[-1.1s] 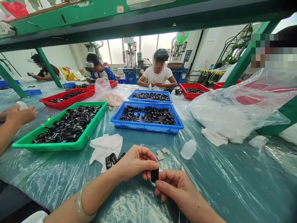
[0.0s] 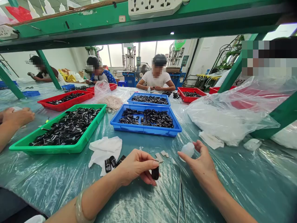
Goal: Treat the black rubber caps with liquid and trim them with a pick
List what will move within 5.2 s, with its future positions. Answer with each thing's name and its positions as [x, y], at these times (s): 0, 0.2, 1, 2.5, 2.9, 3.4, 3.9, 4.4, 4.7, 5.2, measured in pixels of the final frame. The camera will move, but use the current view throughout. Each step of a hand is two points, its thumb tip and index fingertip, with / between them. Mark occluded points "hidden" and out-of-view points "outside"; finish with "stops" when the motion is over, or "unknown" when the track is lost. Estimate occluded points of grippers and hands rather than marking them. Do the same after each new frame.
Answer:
black rubber cap: [155, 172] [156, 173] [161, 177] [162, 180] stops
translucent squeeze bottle: [187, 151] [187, 151] [173, 164] [168, 169] [166, 170] stops
left hand: [161, 163]/[159, 172] [162, 166]/[160, 171] [166, 190]/[164, 186] [165, 193]/[164, 189] stops
right hand: [180, 149]/[195, 139] [178, 150]/[183, 145] [185, 163]/[166, 152] [183, 163]/[165, 157] [185, 164]/[165, 157] [183, 163]/[165, 158] [183, 163]/[165, 159] stops

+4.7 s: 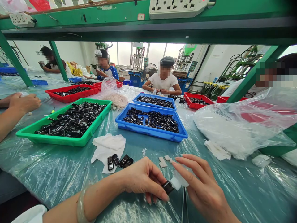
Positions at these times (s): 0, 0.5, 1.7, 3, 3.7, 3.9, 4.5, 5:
black rubber cap: [168, 188] [167, 187] [169, 191] [168, 189] [170, 190] [169, 190] [168, 187] [160, 161]
translucent squeeze bottle: [180, 178] [180, 180] [181, 180] [182, 181] [181, 179] [181, 179] [182, 179] [192, 159]
left hand: [172, 202]/[171, 195] [172, 202]/[171, 196] [176, 206]/[172, 201] [172, 204]/[172, 198] [174, 205]/[172, 200] [173, 205]/[173, 198] [172, 201]/[173, 195] [166, 173]/[169, 164]
right hand: [192, 171]/[173, 165] [190, 171]/[173, 167] [187, 175]/[173, 166] [192, 172]/[174, 169] [194, 172]/[174, 165] [194, 173]/[173, 165] [195, 172]/[175, 165] [183, 160]/[186, 152]

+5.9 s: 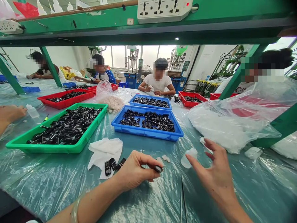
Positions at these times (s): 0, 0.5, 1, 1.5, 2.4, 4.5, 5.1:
black rubber cap: [158, 168] [158, 165] [160, 167] [163, 173] [163, 178] [143, 149] [158, 170]
small grey pad: hidden hidden hidden [168, 168] [165, 173] [143, 142] [160, 162]
left hand: [162, 174]/[165, 168] [162, 174]/[165, 169] [166, 176]/[167, 175] [169, 181]/[170, 181] [168, 186]/[170, 188] [144, 141]/[147, 151] [159, 157]/[164, 172]
right hand: [190, 152]/[202, 139] [167, 169]/[160, 168] [167, 167]/[164, 175] [172, 168]/[168, 171] [167, 177]/[163, 178] [144, 158]/[143, 163] [168, 164]/[168, 167]

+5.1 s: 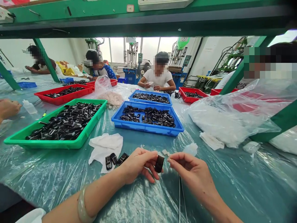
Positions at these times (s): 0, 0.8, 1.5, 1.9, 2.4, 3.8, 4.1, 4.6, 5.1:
black rubber cap: [159, 164] [143, 137] [156, 152] [164, 169] [164, 170] [162, 168] [162, 169] [162, 169] [162, 161]
small grey pad: [161, 156] [144, 132] [158, 147] [167, 165] [167, 166] [165, 164] [165, 164] [164, 164] [164, 155]
left hand: [160, 152]/[165, 166] [149, 142]/[149, 138] [160, 161]/[160, 159] [167, 177]/[169, 174] [166, 178]/[167, 175] [166, 175]/[167, 174] [166, 175]/[167, 175] [165, 176]/[167, 176] [169, 168]/[168, 168]
right hand: [169, 159]/[169, 161] [170, 162]/[169, 161] [172, 161]/[171, 161] [173, 165]/[172, 168] [172, 166]/[171, 169] [169, 168]/[166, 165] [168, 167]/[165, 166] [168, 168]/[163, 167] [169, 167]/[165, 153]

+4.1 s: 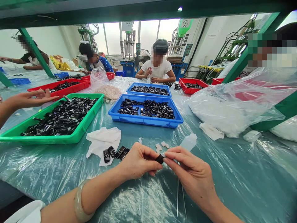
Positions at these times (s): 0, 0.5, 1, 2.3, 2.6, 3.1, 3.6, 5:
black rubber cap: [160, 160] [159, 160] [160, 152] [140, 126] [140, 125] [141, 126] [143, 128] [137, 123]
small grey pad: [163, 155] [162, 155] [162, 146] [141, 120] [141, 119] [142, 120] [144, 122] [138, 119]
left hand: [164, 166]/[165, 166] [163, 167]/[165, 167] [167, 159]/[166, 159] [145, 132]/[142, 133] [144, 132]/[142, 134] [145, 132]/[143, 136] [147, 134]/[144, 137] [141, 127]/[138, 133]
right hand: [166, 158]/[163, 157] [166, 159]/[161, 158] [167, 158]/[163, 144] [159, 163]/[157, 148] [159, 164]/[156, 149] [159, 163]/[156, 150] stops

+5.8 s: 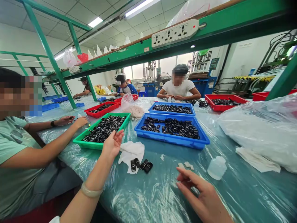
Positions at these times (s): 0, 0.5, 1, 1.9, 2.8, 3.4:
black rubber cap: [148, 167] [148, 167] [151, 168] [178, 174] stops
left hand: [116, 131]/[118, 129] [121, 138]/[122, 135] [147, 170]/[148, 173] [181, 164]/[175, 166] [181, 163]/[176, 174] [181, 164]/[177, 176]
right hand: [179, 181]/[175, 169] [179, 181]/[174, 170] [179, 181]/[174, 171] [176, 180]/[171, 170] [175, 182]/[171, 174] [176, 181]/[172, 174]

